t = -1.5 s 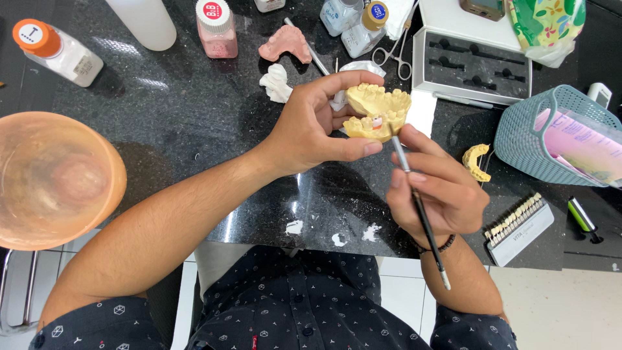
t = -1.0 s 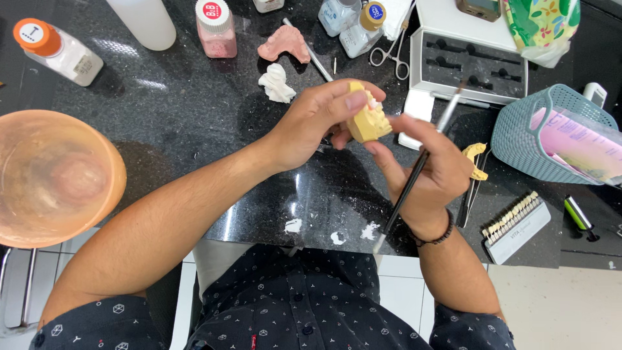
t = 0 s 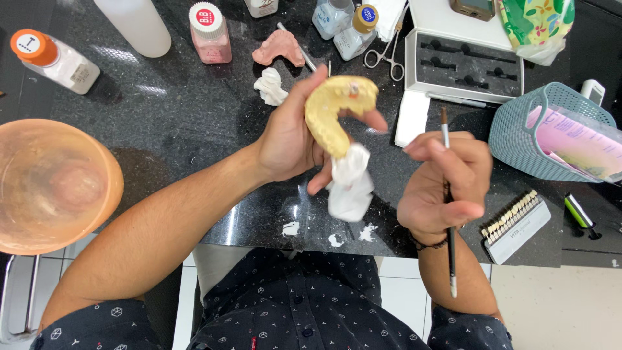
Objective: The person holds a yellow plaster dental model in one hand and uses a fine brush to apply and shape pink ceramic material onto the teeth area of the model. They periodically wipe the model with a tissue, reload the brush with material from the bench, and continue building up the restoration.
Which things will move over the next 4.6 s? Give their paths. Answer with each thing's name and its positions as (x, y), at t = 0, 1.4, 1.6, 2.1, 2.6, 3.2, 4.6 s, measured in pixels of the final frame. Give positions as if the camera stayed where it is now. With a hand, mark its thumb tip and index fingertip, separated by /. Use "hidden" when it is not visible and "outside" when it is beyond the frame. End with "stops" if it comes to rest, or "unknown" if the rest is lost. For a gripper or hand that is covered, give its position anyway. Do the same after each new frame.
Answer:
yellow plaster dental model with pink and white tooth: (332, 103) (332, 112) (336, 119) (340, 122) (335, 119) (349, 133) (348, 131)
fine black-handled brush: (449, 202) (440, 204) (439, 205) (436, 200) (456, 175) (439, 214) (424, 219)
white crumpled tissue: (350, 183) (335, 165) (332, 171) (346, 170) (338, 161) (331, 85) (329, 82)
left hand: (316, 69)/(379, 112) (328, 74)/(362, 139) (338, 83)/(363, 151) (331, 93)/(371, 146) (327, 90)/(371, 137) (342, 132)/(360, 132) (343, 129)/(344, 138)
right hand: (467, 208)/(436, 140) (424, 170)/(435, 157) (421, 169)/(432, 156) (413, 161)/(425, 152) (463, 176)/(434, 138) (389, 168)/(409, 169) (374, 167)/(391, 170)

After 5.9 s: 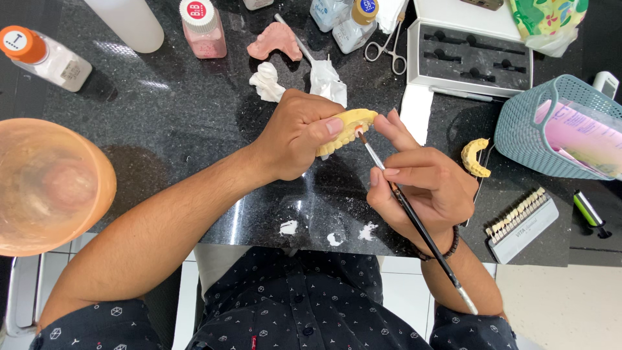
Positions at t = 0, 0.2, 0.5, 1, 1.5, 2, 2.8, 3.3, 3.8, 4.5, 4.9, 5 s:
yellow plaster dental model with pink and white tooth: (347, 127) (347, 127) (347, 126) (334, 107) (320, 95) (348, 131) (349, 126) (348, 123) (347, 123) (347, 120) (308, 71) (301, 61)
fine black-handled brush: (417, 221) (417, 221) (432, 221) (440, 189) (433, 190) (436, 215) (426, 219) (431, 220) (430, 221) (453, 208) (444, 182) (432, 171)
white crumpled tissue: (328, 84) (328, 84) (330, 87) (336, 140) (338, 143) (321, 76) (317, 71) (305, 61) (304, 62) (305, 63) (334, 119) (330, 108)
left hand: (338, 121)/(323, 140) (337, 121)/(325, 139) (336, 117)/(346, 140) (321, 87)/(353, 123) (307, 63)/(362, 110) (336, 126)/(372, 117) (338, 123)/(368, 109) (345, 131)/(362, 107) (343, 132)/(361, 107) (336, 115)/(363, 102) (287, 52)/(346, 73) (273, 43)/(336, 61)
right hand: (371, 166)/(388, 169) (371, 166)/(389, 169) (395, 164)/(414, 166) (408, 139)/(425, 140) (400, 150)/(414, 144) (393, 168)/(408, 165) (381, 168)/(394, 167) (384, 165)/(397, 168) (383, 166)/(394, 168) (417, 156)/(436, 153) (390, 143)/(404, 144) (370, 145)/(383, 144)

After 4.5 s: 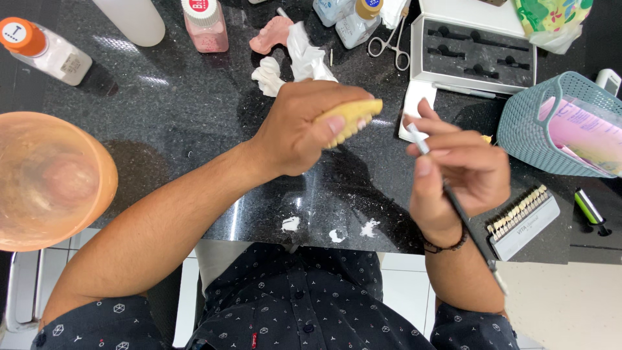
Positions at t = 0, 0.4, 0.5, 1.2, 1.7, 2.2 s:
yellow plaster dental model with pink and white tooth: (350, 116) (311, 66) (304, 55) (268, 35) (276, 39) (282, 38)
fine black-handled brush: (456, 204) (447, 178) (435, 168) (405, 133) (402, 134) (417, 130)
white crumpled tissue: (308, 57) (337, 115) (332, 104) (309, 74) (314, 76) (318, 85)
left hand: (339, 110)/(367, 97) (289, 46)/(349, 68) (275, 36)/(339, 55) (236, 20)/(297, 18) (245, 19)/(306, 18) (253, 16)/(319, 26)
right hand: (421, 152)/(439, 149) (393, 139)/(407, 140) (372, 141)/(386, 140) (346, 125)/(359, 129) (344, 125)/(356, 130) (366, 116)/(375, 119)

